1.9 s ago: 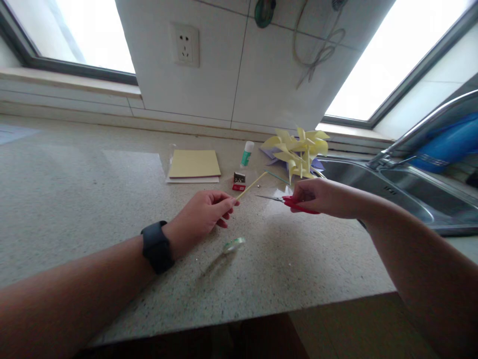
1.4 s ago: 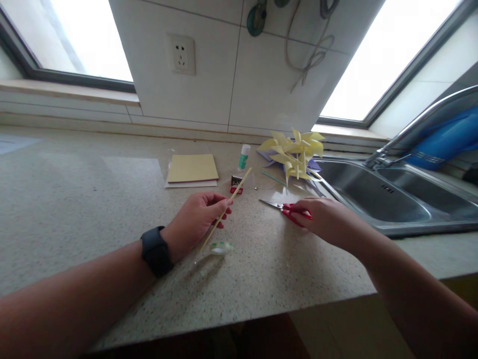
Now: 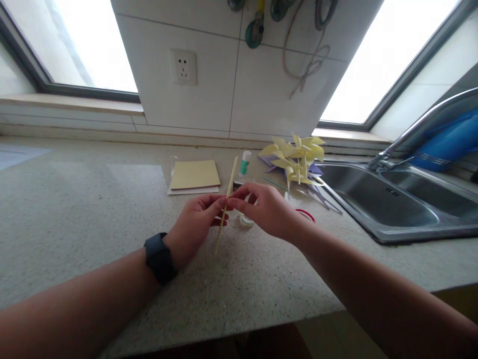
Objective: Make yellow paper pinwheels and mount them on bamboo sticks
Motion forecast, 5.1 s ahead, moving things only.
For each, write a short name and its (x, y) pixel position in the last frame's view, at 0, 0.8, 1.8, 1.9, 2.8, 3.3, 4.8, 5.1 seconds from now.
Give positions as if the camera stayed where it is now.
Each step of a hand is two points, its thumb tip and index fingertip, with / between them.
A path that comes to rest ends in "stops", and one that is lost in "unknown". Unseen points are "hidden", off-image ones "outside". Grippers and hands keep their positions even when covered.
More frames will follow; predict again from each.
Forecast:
thin yellow stick: (226, 205) (235, 198) (238, 197) (238, 198) (240, 198) (243, 201) (204, 213) (204, 213)
clear tape roll: (246, 221) (246, 221) (246, 221) (246, 221) (246, 221) (246, 221) (249, 213) (260, 201)
left hand: (230, 198)/(233, 202) (238, 205)/(239, 207) (241, 207)/(240, 214) (241, 208)/(241, 214) (244, 212)/(242, 218) (242, 213)/(245, 223) (177, 203)/(173, 206) (183, 208)/(178, 209)
right hand: (228, 203)/(234, 204) (232, 200)/(234, 202) (236, 197)/(237, 202) (236, 197)/(237, 202) (236, 196)/(239, 204) (240, 199)/(242, 206) (242, 221)/(244, 209) (255, 212)/(253, 200)

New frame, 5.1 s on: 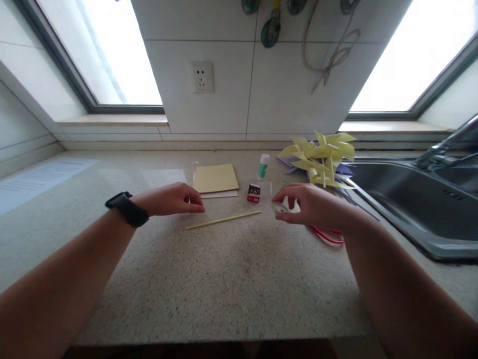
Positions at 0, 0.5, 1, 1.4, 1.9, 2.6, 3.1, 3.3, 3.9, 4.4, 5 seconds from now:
clear tape roll: (280, 207) (278, 205) (274, 206) (270, 208) stops
left hand: (205, 212)/(200, 213) (211, 224)/(206, 222) (210, 200)/(207, 197) (202, 194)/(205, 184) (199, 189)/(203, 187) (206, 193)/(207, 190) (202, 187)/(204, 186) (200, 185)/(203, 182) (197, 184)/(206, 180) (204, 192)/(205, 186) (201, 189)/(202, 187)
right hand: (276, 218)/(273, 205) (275, 212)/(273, 197) (271, 210)/(276, 199) (272, 197)/(281, 201) (274, 193)/(282, 200) (268, 199)/(274, 205) (268, 201)/(277, 209) (268, 202)/(277, 209) (266, 203)/(273, 210) (266, 204)/(276, 211) (265, 205)/(272, 211)

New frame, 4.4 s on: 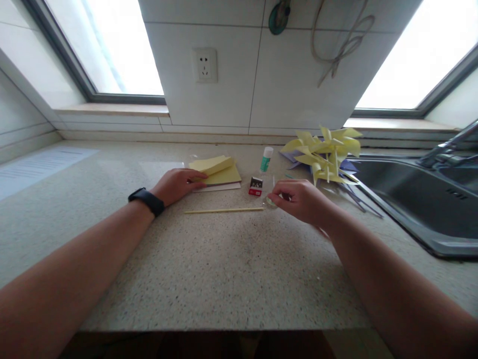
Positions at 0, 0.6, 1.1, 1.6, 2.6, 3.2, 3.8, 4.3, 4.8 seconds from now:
yellow square paper sheet: (211, 165) (211, 165) (212, 165) (215, 167) (236, 142) (263, 329) (246, 294) (240, 282) (240, 280)
left hand: (205, 184)/(206, 178) (202, 181)/(204, 180) (202, 179)/(208, 174) (202, 177)/(206, 175) (204, 172)/(208, 167) (204, 312)/(221, 308) (223, 351)/(257, 324) (225, 345)/(255, 305) (227, 346)/(253, 308)
right hand: (269, 197)/(279, 204) (268, 198)/(274, 204) (269, 198)/(277, 205) (269, 197)/(277, 204) (290, 192)/(287, 183) (311, 358)/outside (292, 355)/(279, 354) outside outside/(264, 349)

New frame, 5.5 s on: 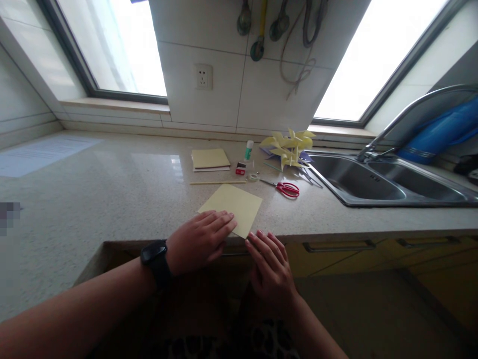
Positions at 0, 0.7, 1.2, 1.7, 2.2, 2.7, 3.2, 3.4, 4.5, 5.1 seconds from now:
right hand: (258, 263)/(246, 243) (257, 262)/(245, 241) (257, 261)/(245, 241) (255, 255)/(244, 238) stops

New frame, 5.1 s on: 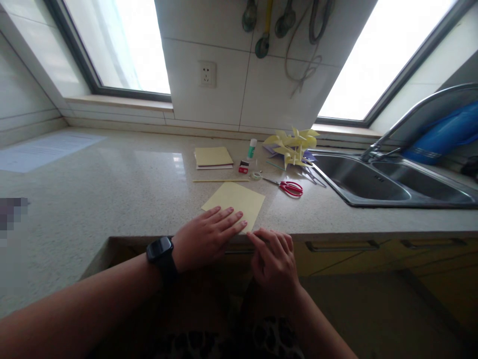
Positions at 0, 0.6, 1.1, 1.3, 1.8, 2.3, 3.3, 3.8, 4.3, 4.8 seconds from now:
right hand: (258, 250)/(248, 235) (256, 248)/(247, 231) (256, 247)/(245, 231) (259, 250)/(248, 235) (256, 247)/(247, 231) (255, 245)/(247, 234) (250, 238)/(244, 227) stops

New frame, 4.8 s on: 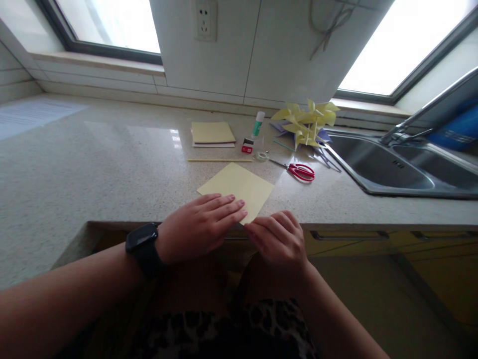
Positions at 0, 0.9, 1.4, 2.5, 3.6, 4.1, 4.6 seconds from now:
right hand: (250, 229)/(247, 229) (249, 225)/(245, 223) (253, 229)/(248, 223) (251, 231)/(245, 216) (239, 235)/(241, 204) (242, 237)/(241, 206) (249, 234)/(243, 209)

